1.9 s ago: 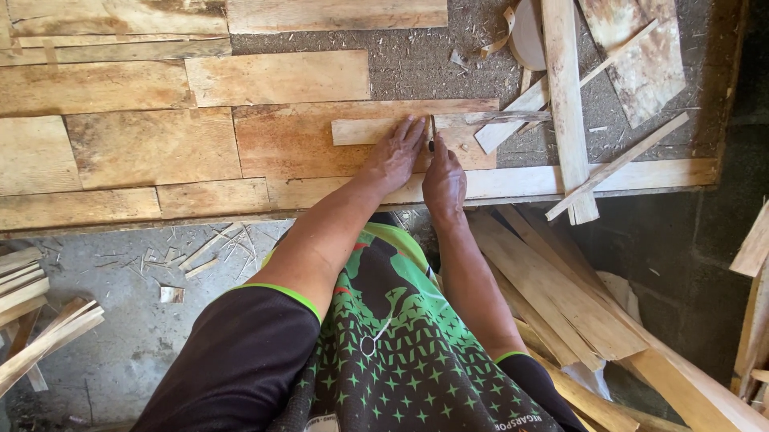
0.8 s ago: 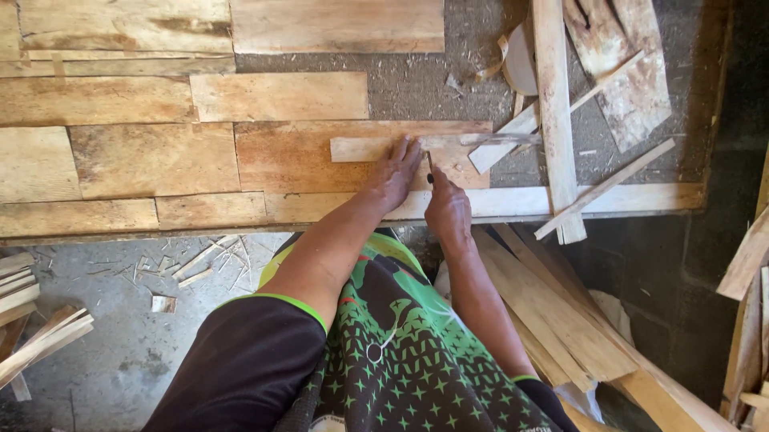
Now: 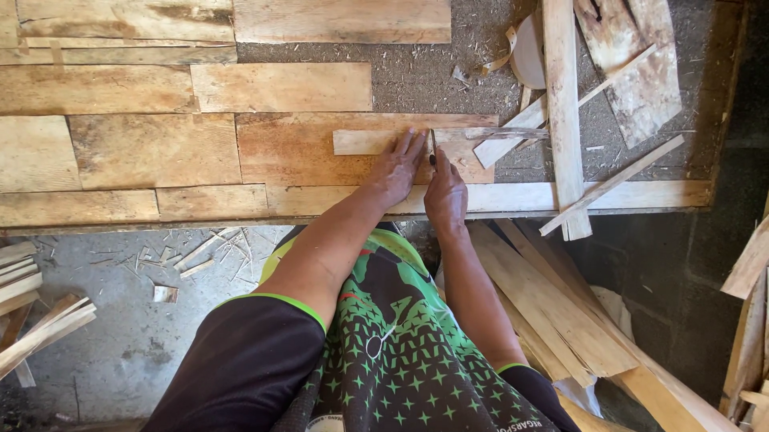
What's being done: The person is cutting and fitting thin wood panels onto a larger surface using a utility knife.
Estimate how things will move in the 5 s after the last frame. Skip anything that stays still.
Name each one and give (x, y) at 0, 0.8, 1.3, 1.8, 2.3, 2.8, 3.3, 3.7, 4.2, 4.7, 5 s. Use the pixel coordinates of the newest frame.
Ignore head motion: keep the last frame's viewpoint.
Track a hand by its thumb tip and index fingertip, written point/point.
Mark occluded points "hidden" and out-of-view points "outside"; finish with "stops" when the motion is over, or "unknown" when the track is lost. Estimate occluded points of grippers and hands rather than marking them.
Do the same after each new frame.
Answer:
red utility knife: (433, 154) (433, 155) (447, 177) (460, 136) (435, 120) (444, 135) (413, 123) (406, 118) (411, 111) stops
short pale veneer strip: (382, 142) (382, 142) (382, 142) (374, 147) (372, 139) (383, 142) (356, 130) stops
dark-streaked veneer offcut: (491, 133) (491, 133) (491, 133) (503, 163) (509, 123) stops
left hand: (411, 170)/(424, 142) (412, 168)/(423, 145) (408, 176)/(424, 147) (401, 177)/(417, 147) (318, 138)/(319, 130) (332, 141)/(338, 146) (298, 131)/(312, 132) (293, 130)/(309, 134) (298, 129)/(314, 131) stops
right hand: (436, 176)/(440, 148) (440, 173)/(438, 147) (444, 189)/(451, 166) (461, 149)/(468, 128) (433, 137)/(437, 132) (427, 142)/(434, 138) (395, 135)/(397, 118) (390, 131)/(390, 124) (396, 119)/(398, 121) stops

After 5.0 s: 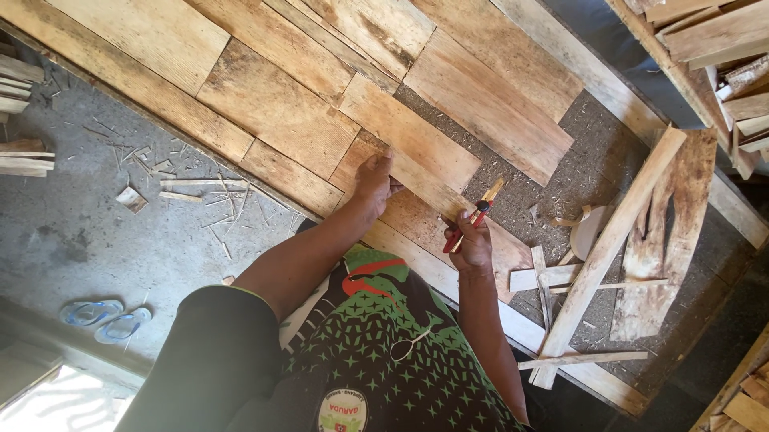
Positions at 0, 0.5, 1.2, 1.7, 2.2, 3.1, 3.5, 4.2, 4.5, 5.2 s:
red utility knife: (475, 216) (474, 216) (476, 211) (502, 165) (503, 140) (501, 131) (500, 129) (511, 135) (479, 109) (481, 80)
short pale veneer strip: (428, 187) (428, 185) (432, 179) (445, 130) (445, 106) (444, 101) stops
left hand: (390, 150)/(396, 162) (391, 148)/(397, 154) (397, 143)/(402, 154) (399, 99)/(401, 112) (418, 139)/(419, 110) (423, 135)/(421, 103) (422, 131)/(419, 102) (427, 135)/(426, 101) stops
right hand: (463, 212)/(463, 213) (464, 212)/(468, 205) (463, 207)/(464, 207) (479, 161)/(484, 163) (481, 135)/(488, 138) (479, 127)/(484, 130) (479, 130)/(483, 132) (490, 127)/(496, 129) (481, 111)/(483, 106) (482, 92)/(479, 83)

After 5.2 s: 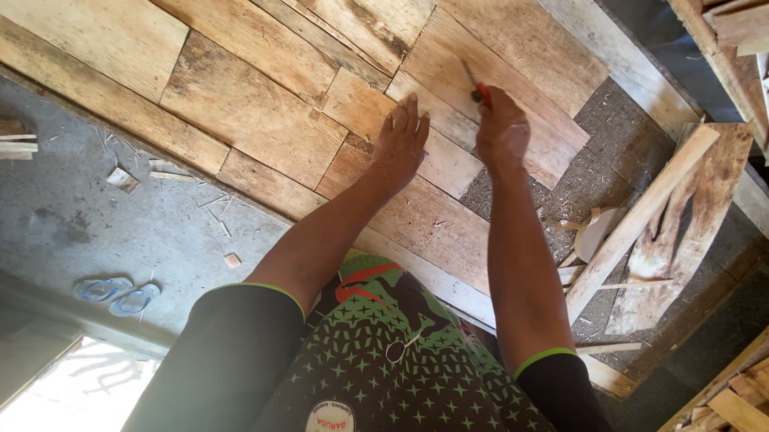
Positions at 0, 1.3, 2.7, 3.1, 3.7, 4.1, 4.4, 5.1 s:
red utility knife: (481, 92) (414, 99) (469, 154) (407, 178) (408, 183) (411, 192) (416, 199) (420, 218)
short pale veneer strip: (435, 112) (403, 99) (443, 146) (395, 182) (399, 183) stops
left hand: (426, 154)/(425, 111) (426, 156)/(423, 110) (440, 147)/(441, 135) (392, 178)/(383, 162) (408, 240)/(400, 191) (408, 236)/(400, 188) stops
right hand: (482, 105)/(479, 95) (428, 109)/(428, 97) (470, 156)/(473, 138) (408, 185)/(411, 163) (410, 190)/(412, 163) (414, 194)/(413, 168) (420, 204)/(417, 178) (423, 229)/(420, 198)

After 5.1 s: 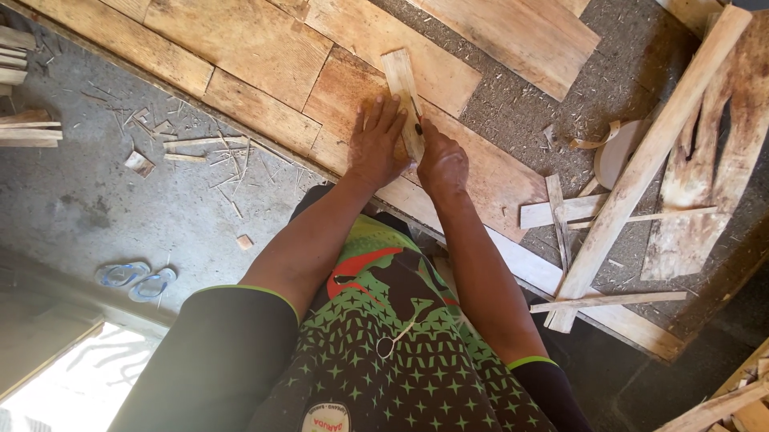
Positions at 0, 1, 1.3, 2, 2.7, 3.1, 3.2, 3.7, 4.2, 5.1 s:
red utility knife: (419, 125) (427, 161) (429, 166) (450, 192) (501, 188) (507, 218) (507, 218) (507, 218) (507, 218) hidden
short pale veneer strip: (405, 104) (406, 106) (407, 104) (406, 102) (403, 110) (398, 113) (400, 113) (423, 114) (410, 116) (409, 120)
thin veneer sliver: hidden hidden hidden (429, 109) (429, 116) (441, 111) (468, 129) (649, 207) stops
left hand: (410, 162)/(404, 110) (410, 168)/(403, 110) (409, 166)/(402, 109) (414, 162)/(403, 106) (408, 126)/(404, 124) (395, 127)/(404, 129) (405, 128)/(406, 129) (414, 125)/(430, 115) (441, 110)/(412, 114) (432, 101)/(395, 110)
right hand: (430, 154)/(425, 119) (439, 185)/(434, 156) (443, 192)/(436, 162) (459, 206)/(457, 186) (480, 197)/(494, 192) (446, 165)/(453, 161) (465, 166)/(469, 164) (459, 152)/(472, 133) (457, 133)/(451, 133) (457, 127)/(451, 129)

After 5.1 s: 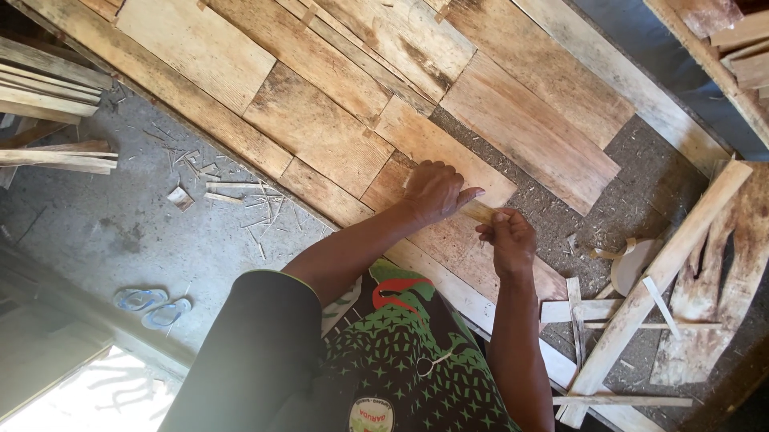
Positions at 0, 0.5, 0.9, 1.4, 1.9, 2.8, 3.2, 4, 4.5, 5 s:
short pale veneer strip: (457, 203) (458, 204) (456, 204) (468, 188) (476, 133) (472, 121) (474, 119) (476, 117) (451, 126) (451, 126)
left hand: (482, 192)/(447, 194) (476, 183)/(446, 194) (477, 182)/(445, 195) (480, 165)/(447, 175) (406, 128)/(414, 101) (408, 133)/(425, 101) (408, 135)/(426, 100) (410, 133)/(425, 99) (415, 123)/(425, 96) (437, 215)/(440, 186)
right hand: (497, 213)/(491, 213) (502, 214)/(497, 211) (504, 212)/(497, 212) (507, 199)/(501, 200) (515, 157)/(510, 163) (506, 153)/(507, 154) (507, 153)/(509, 153) (506, 150)/(509, 152) (526, 157)/(520, 163) (534, 241)/(534, 238)

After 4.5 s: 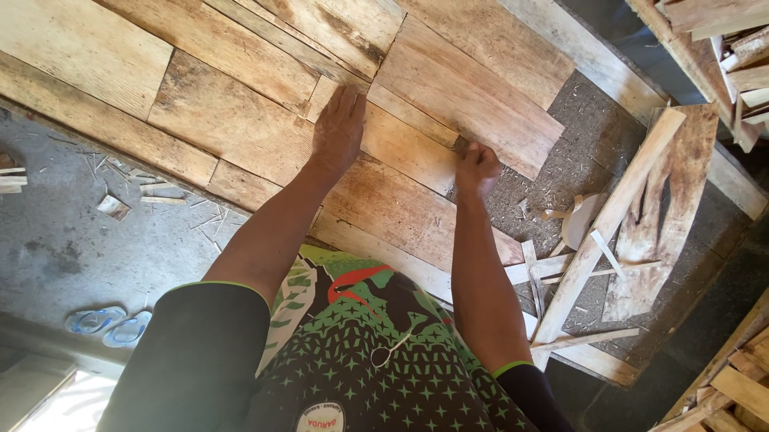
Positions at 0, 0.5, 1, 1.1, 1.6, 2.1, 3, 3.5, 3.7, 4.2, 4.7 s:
red utility knife: hidden hidden (466, 284) (466, 284) (462, 264) (488, 267) (562, 240) (615, 267) (622, 287) (467, 225) (144, 152)
brown tape roll: (583, 223) (583, 223) (583, 223) (583, 223) (583, 223) (583, 223) (579, 237) (605, 248) (624, 250) (438, 177) (115, 104)
long pale wood slat: (603, 235) (603, 235) (603, 235) (603, 235) (603, 235) (603, 235) (603, 246) (609, 251) (594, 239) stops
left hand: (355, 120)/(360, 90) (388, 216)/(387, 186) (284, 235)/(278, 219) (263, 235)/(256, 223) (243, 246)/(239, 245) (281, 238)/(275, 243) (318, 250)/(311, 251) (319, 245)/(315, 245) (318, 242)/(315, 241) (297, 170)/(338, 184) (43, 107)/(141, 99)
right hand: (474, 143)/(470, 148) (489, 229)/(489, 224) (423, 256)/(426, 249) (429, 255)/(433, 247) (459, 282)/(474, 273) (470, 274)/(485, 270) (538, 246)/(564, 241) (592, 254)/(600, 255) (621, 273)/(616, 274) (423, 226)/(449, 177) (170, 166)/(161, 112)

